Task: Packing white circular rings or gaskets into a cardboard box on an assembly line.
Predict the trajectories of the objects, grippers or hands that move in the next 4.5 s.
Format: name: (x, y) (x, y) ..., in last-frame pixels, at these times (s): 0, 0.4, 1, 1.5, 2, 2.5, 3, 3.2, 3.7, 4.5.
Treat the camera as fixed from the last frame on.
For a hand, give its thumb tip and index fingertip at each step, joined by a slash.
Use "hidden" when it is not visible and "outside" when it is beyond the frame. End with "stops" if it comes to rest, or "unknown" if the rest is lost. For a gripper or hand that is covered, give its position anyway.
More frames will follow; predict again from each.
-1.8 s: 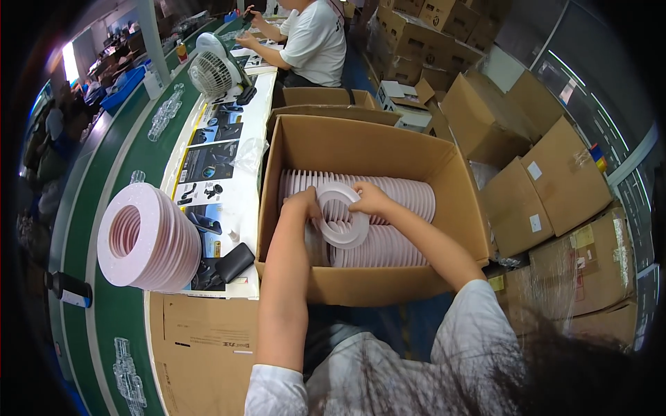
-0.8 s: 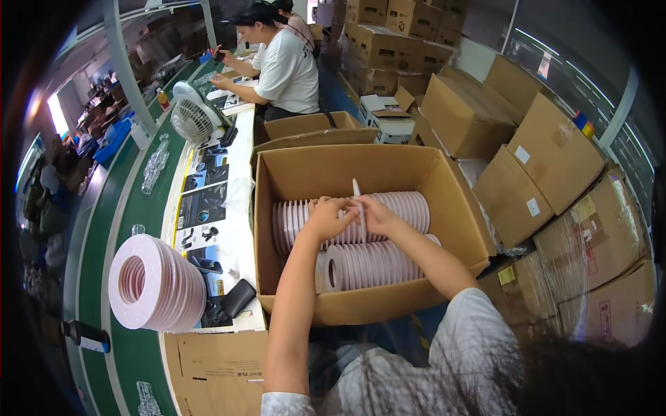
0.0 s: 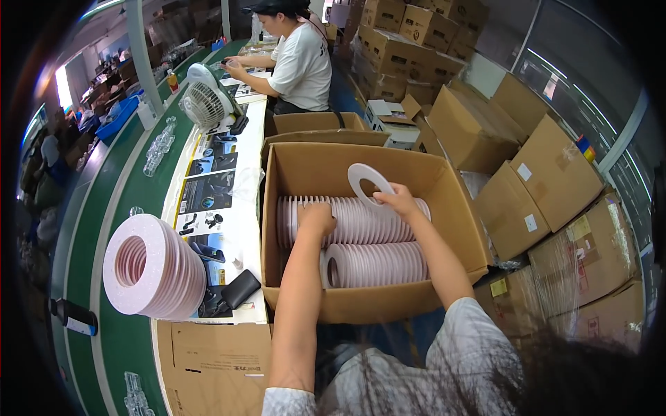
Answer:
white plastic ring: (371, 188) (403, 176) (414, 190) (410, 188) (297, 135) (111, 233) (121, 246) (125, 253) (129, 258) (129, 258)
left hand: (328, 220)/(323, 217) (324, 226)/(321, 224) (319, 233)/(315, 232) (318, 238)/(316, 233) (320, 238)/(318, 238) (318, 234)/(316, 239) (320, 236)/(318, 239) (317, 240)/(314, 242) (317, 242)/(313, 243) (311, 247)/(305, 247)
right hand: (377, 194)/(376, 189) (401, 198)/(400, 192) (413, 215)/(411, 207) (410, 221)/(408, 216) (301, 133)/(293, 141) (104, 218)/(108, 222) (126, 230)/(140, 239) (136, 223)/(150, 234) (284, 182)/(283, 190) (339, 252)/(342, 249)

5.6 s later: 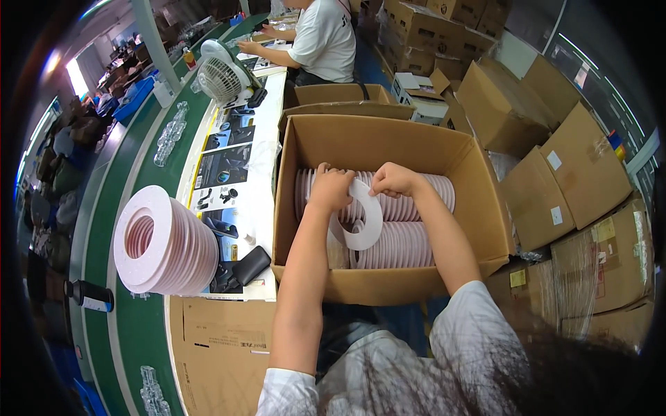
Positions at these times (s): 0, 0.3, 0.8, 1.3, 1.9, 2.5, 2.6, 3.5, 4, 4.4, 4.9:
white plastic ring: (355, 214) (360, 188) (418, 143) (434, 189) (447, 168) (442, 182) (444, 175) (400, 145) (135, 183) (136, 222) (140, 231)
left hand: (349, 198)/(351, 174) (341, 181)/(329, 173) (342, 207)/(332, 200) (327, 204)/(326, 198) (326, 186)/(326, 171) (327, 193)/(329, 192) (330, 189)/(332, 188) (331, 195)/(334, 192) (332, 205)/(329, 192) (331, 208)/(322, 196) (331, 199)/(322, 186)
right hand: (372, 193)/(377, 194) (383, 179)/(366, 181) (415, 176)/(419, 170) (438, 205)/(439, 197) (437, 200)/(439, 191) (442, 210)/(440, 202) (442, 202)/(442, 194) (408, 151)/(402, 152) (145, 157)/(147, 163) (142, 200)/(159, 198) (139, 234)/(155, 210)

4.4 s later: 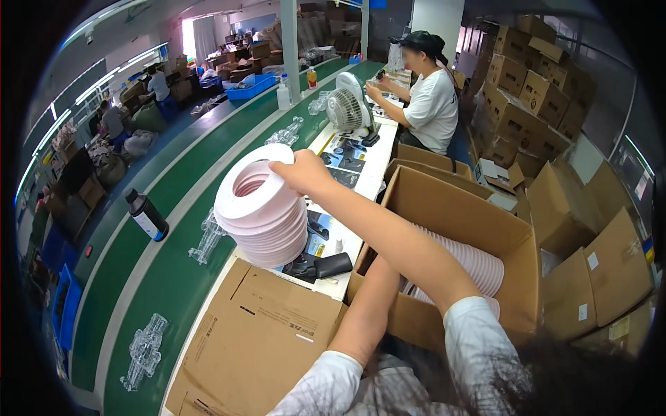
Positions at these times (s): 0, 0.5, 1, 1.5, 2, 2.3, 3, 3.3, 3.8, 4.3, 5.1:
white plastic ring: (255, 181) (258, 190) (270, 193) (256, 195) stops
white plastic ring: (413, 291) (413, 291) (413, 291) (413, 291) (409, 295) (406, 297) (431, 280) (450, 281) (466, 259) (477, 258) (485, 270)
left hand: (411, 249)/(406, 238) (408, 245)/(404, 232) (404, 242)/(396, 234) (401, 268)/(396, 267) (395, 263)/(393, 260) (396, 262)/(395, 260) (398, 261)/(397, 260) (400, 261)/(399, 260) (400, 262)/(400, 261) (407, 261)/(406, 264) (405, 266)/(403, 270)
right hand: (277, 167)/(287, 175) (262, 190)/(283, 181) (242, 239)/(249, 209) (436, 225)/(441, 214) (414, 278)/(418, 271) (414, 274)/(415, 272) (442, 268)/(444, 259) (462, 270)/(465, 259) (482, 250)/(485, 237) (484, 243)/(494, 229) (508, 250)/(495, 252)

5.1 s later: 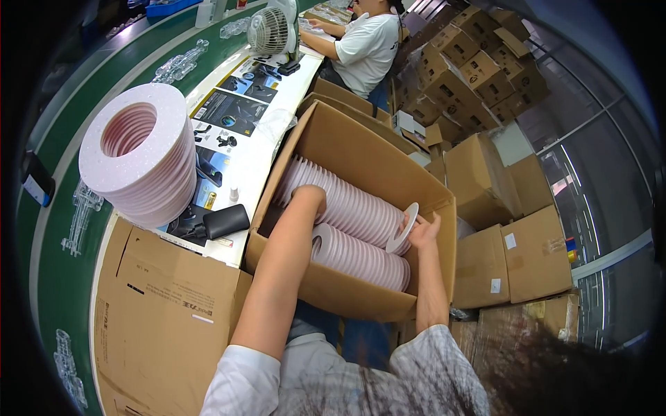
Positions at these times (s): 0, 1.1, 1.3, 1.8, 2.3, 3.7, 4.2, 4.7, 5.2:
white plastic ring: (402, 229) (398, 228) (400, 229) (394, 228) (414, 146) (128, 122) stops
left hand: (312, 214)/(309, 217) (318, 214)/(310, 214) (322, 213)/(314, 213) (322, 213)/(314, 211) (315, 217)/(310, 219) (303, 208)/(302, 206) (301, 209)/(298, 207) (302, 208)/(299, 206) (306, 211)/(303, 210)
right hand: (428, 212)/(413, 211) (400, 253)/(400, 248) (396, 234)/(398, 231) (388, 238)/(390, 234) (408, 153)/(402, 148) (258, 98)/(266, 94) (335, 226)/(337, 222) (334, 234)/(335, 231) (331, 228)/(337, 228)

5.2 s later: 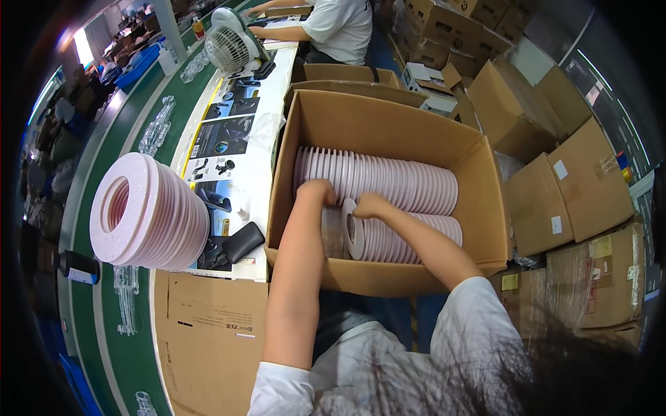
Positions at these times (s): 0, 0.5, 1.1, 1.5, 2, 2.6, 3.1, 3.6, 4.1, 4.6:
white plastic ring: (353, 229) (368, 178) (448, 128) (443, 158) (433, 176) (452, 161) (375, 103) (104, 167) (119, 197) (116, 207)
left hand: (329, 203)/(327, 202) (330, 202)/(328, 202) (331, 201)/(330, 199) (335, 202)/(332, 203) (327, 204)/(324, 205) (335, 198)/(333, 200) (343, 200)/(338, 198) (338, 148)/(340, 138) (337, 150)/(336, 138) (340, 156)/(339, 144)
right hand: (360, 211)/(366, 209) (385, 179)/(383, 184) (433, 156)/(437, 142) (440, 179)/(440, 169) (430, 198)/(430, 191) (450, 199)/(448, 189) (395, 92)/(378, 100) (106, 144)/(116, 142) (131, 147)/(137, 145) (167, 241)/(133, 219)

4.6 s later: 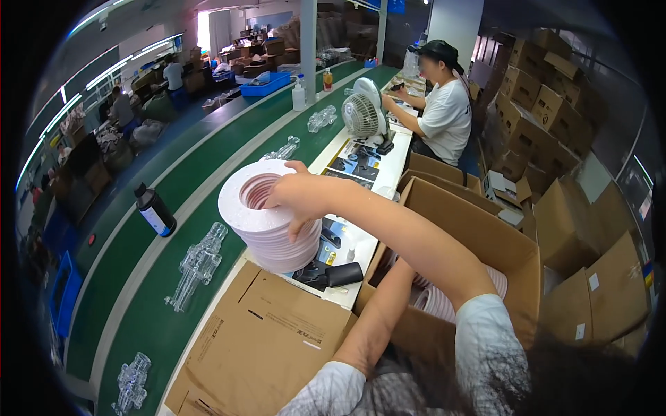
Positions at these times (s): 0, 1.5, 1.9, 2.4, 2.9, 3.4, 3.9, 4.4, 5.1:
white plastic ring: hidden (418, 308) (416, 303) (449, 290) (485, 288) (487, 283) (503, 290) (495, 280) (503, 259)
left hand: (433, 238)/(433, 229) (412, 278)/(406, 277) stops
right hand: (298, 243)/(270, 212) (422, 288)/(424, 287) (423, 286)/(427, 284) (461, 278)/(461, 268) (492, 282)/(494, 269) (497, 271)/(519, 257) (506, 277)/(514, 269) (516, 270)/(515, 265) (515, 268)/(522, 258)

